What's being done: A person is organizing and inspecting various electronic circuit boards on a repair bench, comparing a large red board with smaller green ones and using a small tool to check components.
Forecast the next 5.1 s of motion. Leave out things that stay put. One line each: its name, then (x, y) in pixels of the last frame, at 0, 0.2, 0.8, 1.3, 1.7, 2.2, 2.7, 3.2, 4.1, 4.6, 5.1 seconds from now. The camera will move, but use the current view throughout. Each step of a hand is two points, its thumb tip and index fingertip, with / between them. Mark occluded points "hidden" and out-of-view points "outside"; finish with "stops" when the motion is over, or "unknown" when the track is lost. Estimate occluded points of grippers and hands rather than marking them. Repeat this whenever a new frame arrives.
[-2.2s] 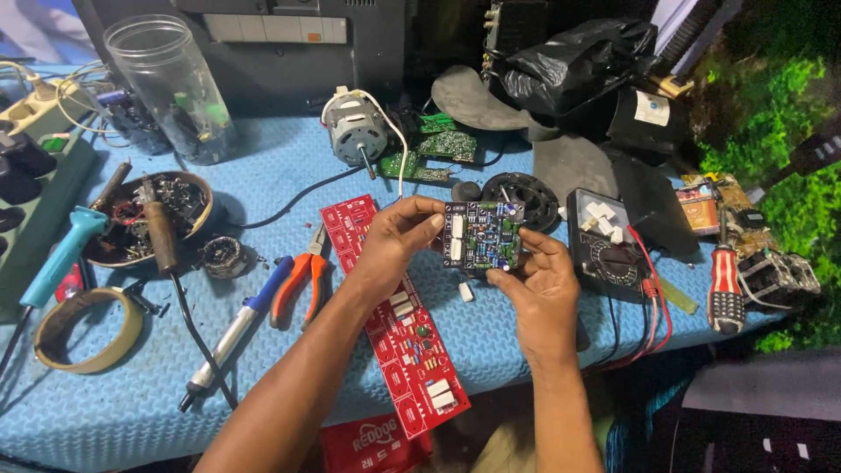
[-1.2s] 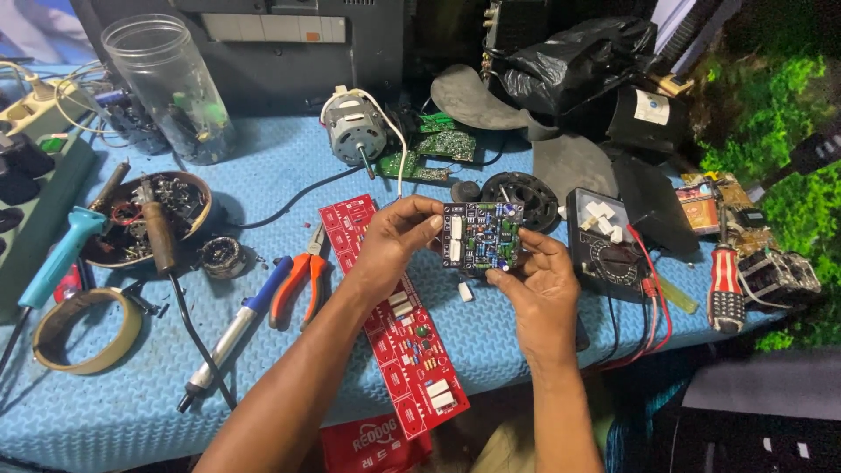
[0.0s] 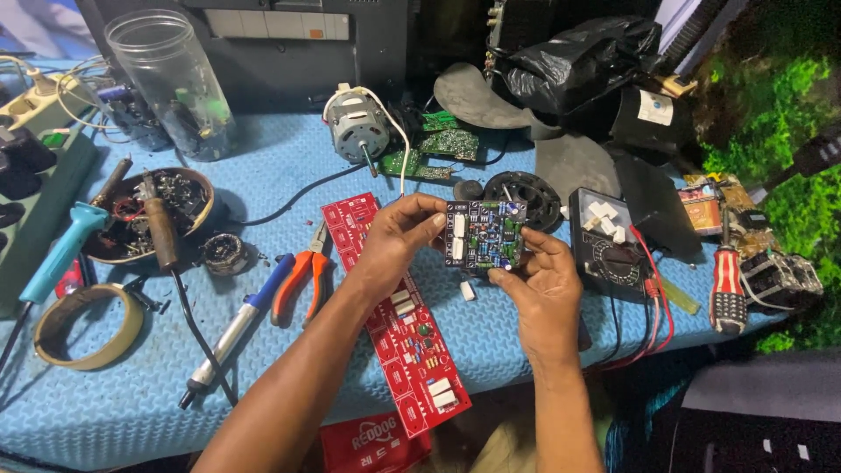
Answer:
small black circuit board with red underside: (485, 235) (484, 234) (483, 234) (482, 233) (480, 227) (479, 225) (482, 226) (480, 228) (454, 251) (448, 251) (447, 250)
left hand: (445, 217)/(450, 209) (446, 216)/(452, 208) (447, 216)/(451, 208) (447, 215)/(451, 207) (442, 213)/(448, 204) (438, 211)/(444, 202) (440, 212)/(444, 203) (433, 213)/(448, 200) (446, 220)/(449, 224) (441, 216)/(442, 226) (437, 214)/(435, 228)
right hand: (491, 270)/(525, 232) (489, 272)/(524, 231) (487, 274)/(524, 231) (487, 272)/(523, 233) (497, 269)/(521, 243) (500, 267)/(525, 241) (502, 265)/(527, 232) (510, 265)/(530, 244) (485, 278)/(491, 280) (479, 277)/(482, 287) (483, 279)/(484, 283)

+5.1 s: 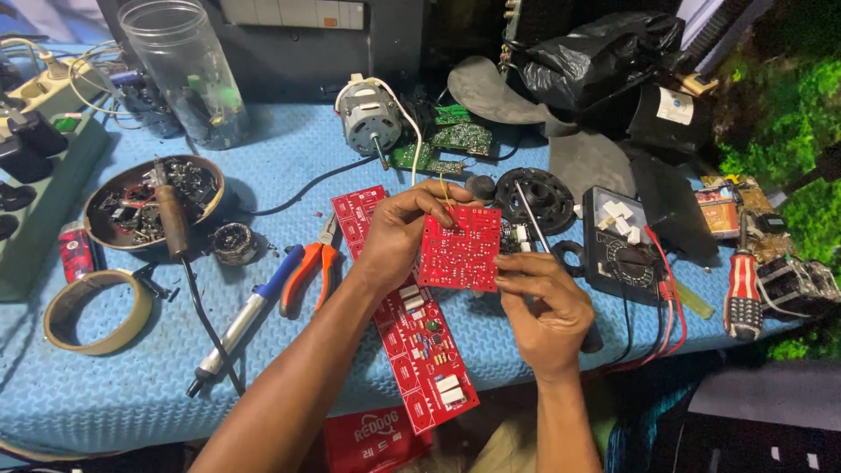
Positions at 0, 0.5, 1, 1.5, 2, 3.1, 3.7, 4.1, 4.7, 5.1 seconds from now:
small black circuit board with red underside: (460, 248) (460, 244) (459, 243) (459, 243) (461, 243) (483, 237) stops
left hand: (451, 211)/(449, 226) (448, 209)/(446, 225) (447, 208)/(444, 227) (447, 209)/(444, 227) (454, 211)/(452, 225) (458, 234)/(466, 223) (456, 236)/(466, 221) (451, 237)/(464, 218) (448, 237)/(467, 212) (448, 235)/(467, 212)
right hand: (497, 279)/(497, 283) (491, 285)/(495, 282) (486, 285)/(494, 282) (485, 286)/(495, 281) (490, 281)/(498, 274) (531, 261)/(528, 256) stops

